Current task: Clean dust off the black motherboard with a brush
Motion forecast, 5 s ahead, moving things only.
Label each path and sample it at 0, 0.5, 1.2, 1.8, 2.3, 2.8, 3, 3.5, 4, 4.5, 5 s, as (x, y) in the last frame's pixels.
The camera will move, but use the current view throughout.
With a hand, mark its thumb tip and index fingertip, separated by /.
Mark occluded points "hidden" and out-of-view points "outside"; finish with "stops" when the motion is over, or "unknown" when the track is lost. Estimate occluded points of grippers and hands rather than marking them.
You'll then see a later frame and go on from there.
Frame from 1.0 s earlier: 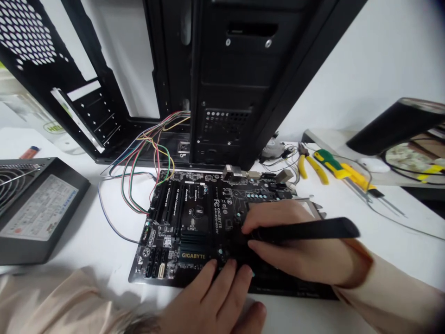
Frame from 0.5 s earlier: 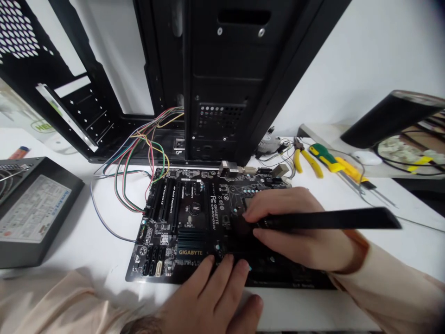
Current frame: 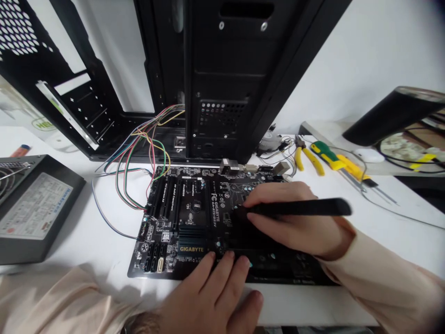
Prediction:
black dusting brush: (291, 209) (277, 203) (279, 196) (272, 198) (282, 191) (284, 190) (270, 188) (301, 194) (282, 213) (270, 211) (285, 202)
right hand: (255, 214)/(251, 220) (258, 212)/(255, 216) (262, 209)/(264, 217) (260, 210)/(271, 219) (263, 205)/(273, 215) (258, 210)/(271, 218) (253, 207)/(262, 214) (251, 217)/(261, 223) (248, 226)/(255, 233) (249, 217)/(256, 226) (249, 215)/(254, 221)

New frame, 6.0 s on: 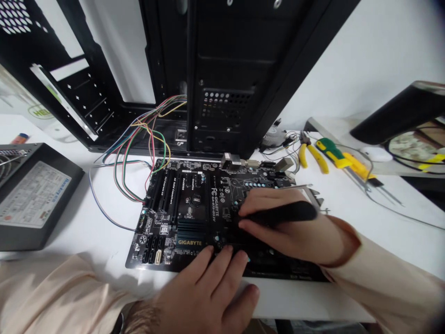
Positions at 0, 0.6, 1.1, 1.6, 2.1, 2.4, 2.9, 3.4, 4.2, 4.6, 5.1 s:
black dusting brush: (275, 216) (330, 214) (302, 244) (291, 245) (286, 248) (278, 232) (274, 245) (266, 234) (269, 243) (272, 233) (247, 218)
left hand: (243, 300)/(254, 285) (243, 299)/(254, 284) (244, 299)/(252, 284) (246, 301)/(254, 284) (245, 300)/(254, 285) (245, 301)/(254, 285) (245, 300)/(255, 284) (243, 301)/(253, 284) (246, 300)/(255, 284) (246, 308)/(254, 284) (239, 313)/(249, 285)
right hand: (244, 219)/(245, 225) (245, 223)/(245, 223) (241, 242)/(235, 245) (239, 231)/(227, 229) (242, 237)/(227, 232) (242, 220)/(231, 219) (237, 230)/(227, 230) (240, 220)/(226, 221) (241, 223)/(225, 224) (240, 229)/(227, 230) (219, 211)/(201, 208)

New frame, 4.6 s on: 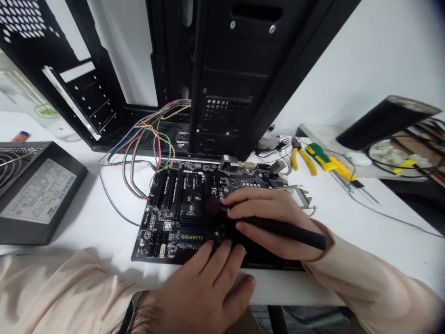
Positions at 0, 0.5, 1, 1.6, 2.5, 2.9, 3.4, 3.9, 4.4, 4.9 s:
black dusting brush: (268, 225) (247, 211) (227, 195) (226, 186) (242, 185) (256, 187) (273, 186) (283, 199) (288, 200) (297, 199)
left hand: (244, 295)/(251, 275) (238, 299)/(247, 275) stops
right hand: (240, 223)/(228, 223) (221, 206)/(206, 203) (214, 193)/(207, 193) (216, 188)/(207, 178) (231, 184)/(226, 184) (242, 184)/(239, 188) (254, 182)/(258, 190) (257, 190)/(263, 205) (260, 191)/(266, 206) (265, 189)/(273, 209)

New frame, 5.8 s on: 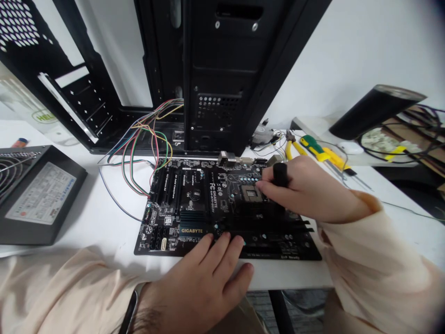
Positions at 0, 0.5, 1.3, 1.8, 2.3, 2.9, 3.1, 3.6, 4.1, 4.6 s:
black dusting brush: (280, 181) (291, 179) (289, 174) (293, 172) (299, 172) (309, 168) (282, 169) (307, 156) (308, 151) (291, 159)
right hand: (257, 181)/(281, 195) (262, 178)/(288, 194) (272, 168)/(282, 180) (270, 167)/(283, 182) (277, 165)/(291, 184) (282, 157)/(286, 177) (265, 162)/(266, 174) (287, 146)/(287, 163) (288, 144)/(292, 157) (274, 154)/(279, 163)

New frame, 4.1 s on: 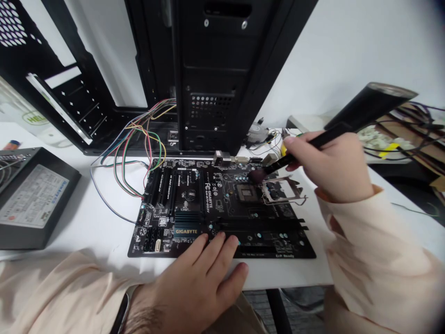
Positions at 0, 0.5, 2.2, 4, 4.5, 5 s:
black dusting brush: (300, 150) (284, 158) (308, 150) (317, 227) (294, 226) (300, 227)
left hand: (234, 288)/(243, 266) (236, 287)/(243, 265) (235, 284)/(243, 264) (242, 305)/(244, 293) (245, 301)/(246, 287) (240, 306)/(241, 291)
right hand: (281, 143)/(285, 156) (268, 153)/(273, 163) (286, 150)/(293, 158) (267, 221)/(268, 236) (259, 223)/(263, 243) (264, 224)/(266, 241)

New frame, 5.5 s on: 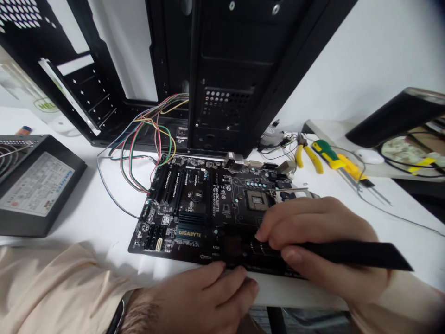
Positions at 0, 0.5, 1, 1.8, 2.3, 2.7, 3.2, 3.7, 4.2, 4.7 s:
black dusting brush: (320, 252) (318, 256) (329, 260) (323, 265) (339, 257) (302, 247) (308, 239) (289, 233) (292, 238) (275, 240)
right hand: (271, 252)/(269, 260) (275, 259)/(272, 266) (290, 252)/(276, 256) (269, 268)/(273, 276) (280, 245)/(290, 265) (266, 252)/(274, 265) (270, 233)/(282, 259) (263, 226)/(254, 237) (270, 237)/(256, 243) (261, 251)/(240, 235)

